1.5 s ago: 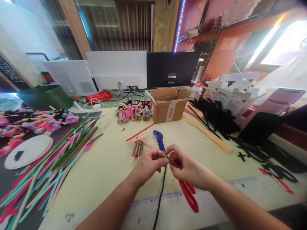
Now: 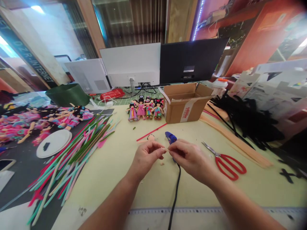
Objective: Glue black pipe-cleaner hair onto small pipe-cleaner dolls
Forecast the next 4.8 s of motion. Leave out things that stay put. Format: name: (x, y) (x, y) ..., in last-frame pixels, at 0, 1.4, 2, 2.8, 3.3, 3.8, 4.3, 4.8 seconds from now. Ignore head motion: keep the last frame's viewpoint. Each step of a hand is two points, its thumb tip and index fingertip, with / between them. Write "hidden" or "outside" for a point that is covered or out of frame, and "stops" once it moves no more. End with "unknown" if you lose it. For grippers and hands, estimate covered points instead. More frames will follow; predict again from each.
short beige pipe-cleaner piece: (166, 150) (168, 158) (169, 154) (168, 153) (166, 150) (167, 153) (167, 160) (164, 149)
left hand: (166, 149)/(164, 149) (168, 160)/(167, 163) (165, 156)/(169, 154) (167, 151)/(164, 156) (166, 148)/(164, 156) (163, 153)/(165, 151) (167, 161)/(163, 164) (166, 149)/(163, 154)
right hand: (172, 151)/(170, 154) (174, 152)/(170, 157) (176, 155)/(176, 159) (173, 155)/(175, 160) (162, 153)/(165, 158) (172, 154)/(175, 158) (172, 159)/(175, 162) (165, 152)/(168, 158)

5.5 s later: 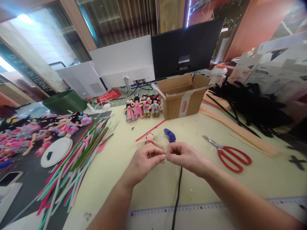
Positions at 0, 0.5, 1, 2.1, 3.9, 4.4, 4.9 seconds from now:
red-handled scissors: (228, 154) (228, 154) (228, 154) (228, 154) (234, 154) (185, 186) (170, 172)
short beige pipe-cleaner piece: (166, 155) (164, 155) (161, 151) (164, 161) (159, 151) (155, 148) (156, 151)
left hand: (164, 157)/(166, 156) (164, 154)/(160, 159) (160, 149)/(160, 154) (163, 157)/(159, 161) (156, 154)/(153, 152) (152, 149)/(150, 149) (155, 149)/(157, 151)
right hand: (167, 158)/(172, 160) (166, 155)/(172, 159) (160, 155)/(166, 158) (166, 161)/(171, 163) (230, 153)/(224, 154) (181, 202)/(179, 185) (166, 182)/(169, 161)

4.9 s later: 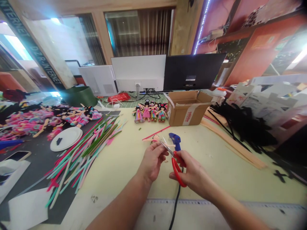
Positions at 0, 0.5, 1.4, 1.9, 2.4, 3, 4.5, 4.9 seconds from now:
red-handled scissors: (176, 166) (180, 165) (178, 167) (183, 171) (187, 172) (190, 173) (213, 167) (217, 162)
short beige pipe-cleaner piece: (167, 146) (170, 148) (171, 150) (173, 152) (173, 154) (176, 153) (168, 152) (167, 151)
left hand: (166, 144)/(167, 146) (167, 147)/(166, 150) (168, 150)/(167, 152) (171, 153)/(169, 154) (175, 157)/(173, 157) (175, 157)/(173, 158) (170, 148)/(167, 150) (169, 148)/(167, 150)
right hand: (171, 174)/(175, 158) (173, 170)/(174, 167) (171, 168)/(178, 170) (177, 168)/(186, 175) (181, 174)/(189, 175) (182, 172)/(192, 177) (203, 160)/(200, 163) (174, 162)/(174, 165)

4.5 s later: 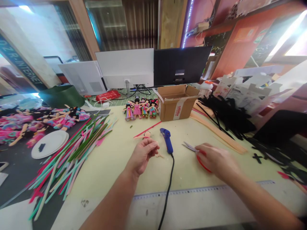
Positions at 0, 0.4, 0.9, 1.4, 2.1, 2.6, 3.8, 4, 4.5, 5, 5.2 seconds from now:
red-handled scissors: (200, 157) (207, 154) stops
short beige pipe-cleaner piece: (157, 147) (156, 147) (159, 147) (151, 139) (147, 135) (147, 136) (147, 136) (147, 136) (145, 134) (148, 137) (151, 139)
left hand: (158, 143)/(156, 145) (158, 143)/(156, 145) (159, 144)/(158, 146) (152, 138)/(152, 141) (147, 134)/(147, 138) (147, 134)/(148, 139) (147, 134)/(147, 139) (147, 134)/(147, 139) (145, 133)/(146, 137) (148, 136)/(144, 138) (152, 139)/(144, 138)
right hand: (191, 151)/(189, 154) (165, 156)/(165, 159) (185, 138)/(186, 139) (166, 138)/(165, 139) (165, 141)/(166, 148) (164, 140)/(168, 148) (164, 142)/(172, 150) (164, 142)/(172, 150) (166, 140)/(169, 147) (171, 145)/(173, 139) (176, 137)/(176, 139)

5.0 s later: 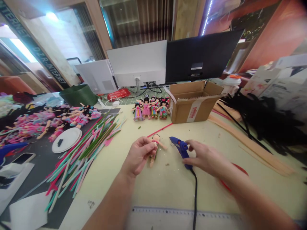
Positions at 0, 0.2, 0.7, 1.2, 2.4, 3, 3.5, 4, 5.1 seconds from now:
short beige pipe-cleaner piece: (155, 144) (159, 149) (168, 161) (175, 149) (208, 165) (202, 171) (201, 178) (199, 193) (175, 176)
left hand: (156, 144)/(152, 145) (160, 149)/(151, 146) (169, 160)/(158, 152) (156, 147)/(153, 156) (141, 163)/(142, 138) (117, 176)/(149, 178) outside (200, 199)/(195, 195) (176, 177)/(175, 178)
right hand: (184, 155)/(186, 147) (191, 149)/(190, 151) (169, 165)/(174, 166) (175, 152)/(178, 156) (209, 168)/(209, 170) (202, 181)/(201, 178) (202, 186)/(204, 183) (198, 196)/(207, 204) (211, 197)/(231, 227)

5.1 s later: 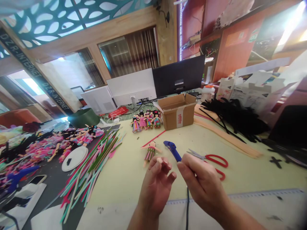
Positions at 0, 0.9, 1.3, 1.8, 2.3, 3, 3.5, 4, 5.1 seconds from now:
red-handled scissors: (210, 162) (210, 162) (210, 162) (210, 162) (210, 162) (210, 162) (210, 162) (209, 163) (167, 146)
short beige pipe-cleaner piece: (160, 160) (158, 161) (167, 165) (168, 163) (169, 162) (170, 161) (169, 164) (158, 146) (150, 143)
left hand: (160, 161)/(160, 162) (158, 161)/(158, 163) (168, 165)/(166, 166) (170, 166)/(168, 165) (144, 158)/(159, 159) (168, 166)/(167, 160) (169, 165)/(168, 165) (159, 147)/(157, 149) (151, 145)/(150, 147)
right hand: (178, 165)/(189, 179) (183, 188)/(182, 186) (172, 167)/(177, 147) (173, 164)/(177, 145) (175, 163)/(181, 144) (176, 163)/(181, 144) (174, 166)/(177, 149) (208, 158)/(207, 156) (166, 152)/(158, 140)

